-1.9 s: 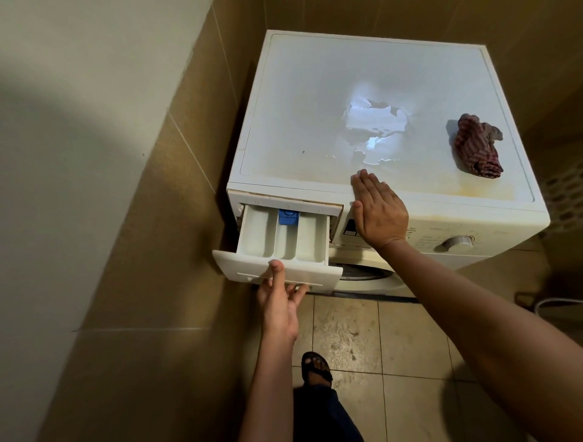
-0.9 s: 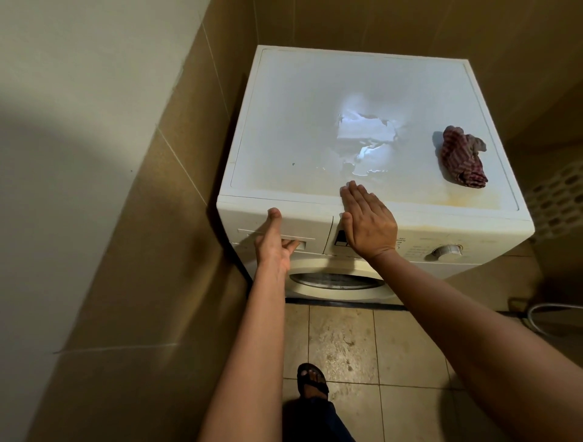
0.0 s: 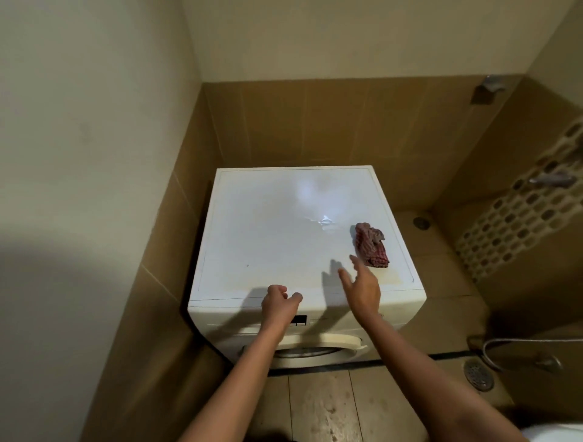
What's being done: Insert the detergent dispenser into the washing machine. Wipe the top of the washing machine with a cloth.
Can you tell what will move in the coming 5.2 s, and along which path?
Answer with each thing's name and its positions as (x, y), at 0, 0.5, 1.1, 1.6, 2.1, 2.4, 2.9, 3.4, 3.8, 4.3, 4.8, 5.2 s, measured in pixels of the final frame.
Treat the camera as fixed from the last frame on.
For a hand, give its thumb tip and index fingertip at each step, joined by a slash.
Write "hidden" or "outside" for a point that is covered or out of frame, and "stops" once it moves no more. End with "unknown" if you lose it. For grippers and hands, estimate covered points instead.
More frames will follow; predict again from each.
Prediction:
red checked cloth: (371, 244) (367, 238) (338, 230) (347, 229) (364, 216) (361, 235) (352, 260) (350, 267) (372, 264) outside hidden hidden
left hand: (296, 295)/(284, 290) (306, 258)/(305, 253) (328, 204)/(353, 226) (344, 219)/(354, 214) (342, 225)/(341, 199) (358, 242)/(359, 241) (331, 256)/(332, 255) (325, 259)/(327, 256) (340, 267)/(343, 265) (482, 402)/(490, 406) outside unknown
right hand: (342, 269)/(352, 256) (356, 247)/(377, 241) (352, 241)/(341, 220) (365, 219)/(359, 229) (363, 209)/(361, 201) (371, 202)/(373, 199) (353, 243)/(352, 237) (352, 255)/(359, 245) (376, 256)/(376, 256) outside unknown

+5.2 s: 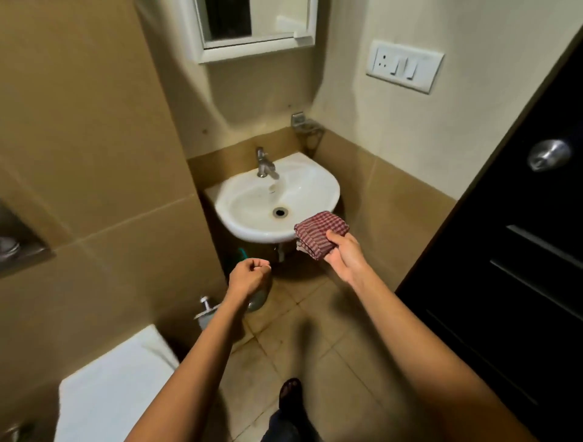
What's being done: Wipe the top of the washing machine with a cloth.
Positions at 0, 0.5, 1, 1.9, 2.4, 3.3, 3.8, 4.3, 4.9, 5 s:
red checked cloth: (320, 233) (323, 150) (311, 120) (308, 121) (307, 123) hidden hidden hidden hidden hidden
left hand: (267, 271)/(268, 272) (281, 183)/(283, 181) (275, 159)/(276, 157) (267, 167)/(267, 165) (264, 172)/(265, 170) (82, 207)/(82, 200) outside outside outside outside
right hand: (324, 237)/(324, 230) (327, 151)/(324, 146) (314, 119)/(311, 123) (310, 121)/(309, 121) (313, 121)/(312, 134) (91, 183)/(102, 184) outside outside outside outside

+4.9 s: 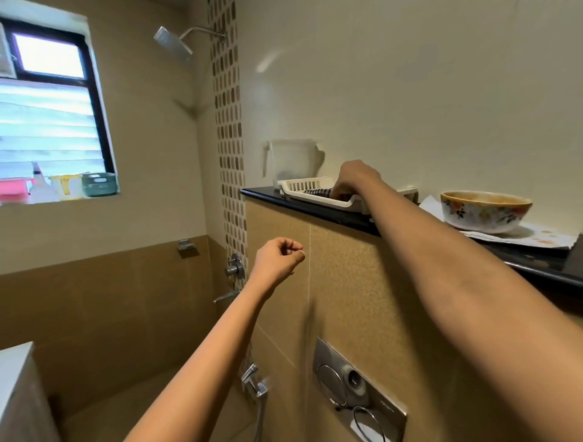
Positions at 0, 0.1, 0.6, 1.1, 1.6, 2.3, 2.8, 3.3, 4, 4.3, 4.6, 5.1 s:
black-and-white checked cloth: (321, 192) (327, 189) (183, 168) outside hidden outside outside outside outside outside outside outside
left hand: (300, 251)/(301, 247) (293, 255)/(293, 250) (163, 308)/(165, 304) outside unknown
right hand: (334, 197)/(342, 188) (337, 182)/(346, 174) (190, 130)/(197, 143) outside outside outside outside outside outside outside outside outside

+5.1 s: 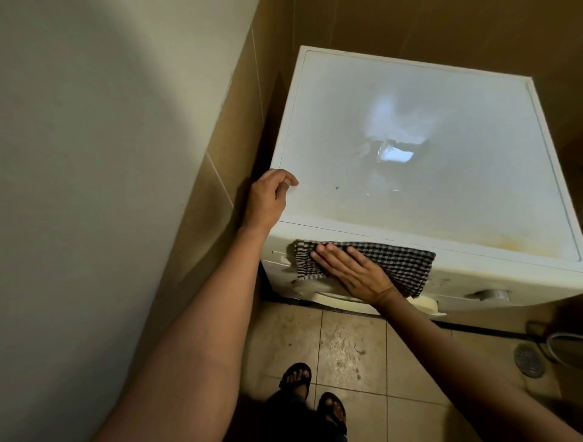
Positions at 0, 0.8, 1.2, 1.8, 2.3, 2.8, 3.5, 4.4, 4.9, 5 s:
black-and-white checked cloth: (364, 265) (365, 279) (312, 256) (368, 280) (325, 233) (352, 186) (340, 219) (475, 168) (413, 221) (399, 211)
left hand: (279, 182)/(290, 185) (277, 186)/(289, 187) (283, 183)/(293, 185) (284, 183)/(294, 185) (258, 194)/(275, 173) (275, 179)/(280, 169) (284, 174)/(284, 169) (294, 180)/(281, 172) (362, 183)/(350, 176) (357, 181)/(346, 175)
right hand: (337, 268)/(314, 251) (339, 275)/(326, 263) (281, 255)/(278, 231) (348, 276)/(323, 268) (280, 235)/(285, 201) (325, 166)/(328, 142) (313, 204)/(326, 180) (461, 138)/(476, 124) (386, 199)/(400, 179) (373, 190)/(381, 168)

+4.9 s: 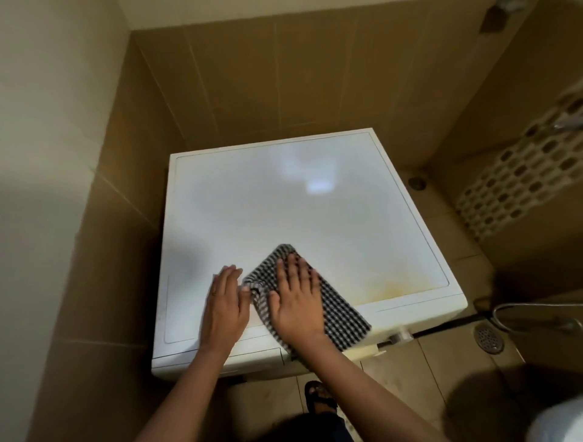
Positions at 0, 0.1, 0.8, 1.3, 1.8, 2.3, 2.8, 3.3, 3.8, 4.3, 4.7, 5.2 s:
black-and-white checked cloth: (305, 299) (292, 291) (413, 264) (326, 249) (353, 239) (319, 174) (329, 200) (357, 162) (203, 180) (196, 246) (202, 309) (278, 306)
left hand: (245, 284)/(239, 273) (241, 283)/(236, 273) (246, 285)/(233, 269) (254, 263)/(242, 256) (257, 220)/(245, 214) (253, 217)/(244, 210) (254, 217)/(245, 211) (251, 216)/(244, 209) (198, 214)/(197, 210) (130, 280)/(133, 280) (121, 318)/(126, 315) (219, 299)/(216, 295)
right hand: (273, 289)/(284, 261) (261, 282)/(265, 255) (391, 235)/(415, 223) (299, 234)/(314, 212) (331, 215)/(356, 203) (297, 158)/(310, 143) (308, 179)/(330, 168) (344, 144)/(370, 138) (176, 178)/(182, 158) (152, 250)/(157, 224) (147, 323)/(149, 288) (244, 305)/(247, 272)

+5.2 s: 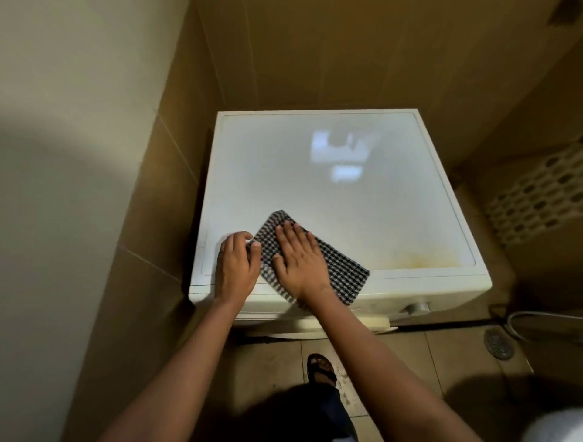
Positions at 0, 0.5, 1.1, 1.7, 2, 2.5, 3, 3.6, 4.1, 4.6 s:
black-and-white checked cloth: (307, 260) (428, 246) (289, 246) (376, 259) (410, 258) (386, 223) (417, 208) (411, 198) (379, 201) (388, 151)
left hand: (257, 242)/(251, 241) (259, 245)/(257, 239) (258, 238)/(244, 226) (271, 247)/(261, 238) (305, 229)/(294, 222) (310, 218)/(300, 208) (309, 212)/(300, 202) (310, 202)/(300, 193) stops
right hand: (277, 253)/(282, 225) (410, 218)/(431, 206) (262, 229)/(276, 206) (355, 237)/(369, 217) (394, 240)/(409, 221) (368, 201)/(383, 186) (402, 184)/(424, 174) (393, 174)/(410, 164) (361, 183)/(370, 169) (370, 132)/(386, 122)

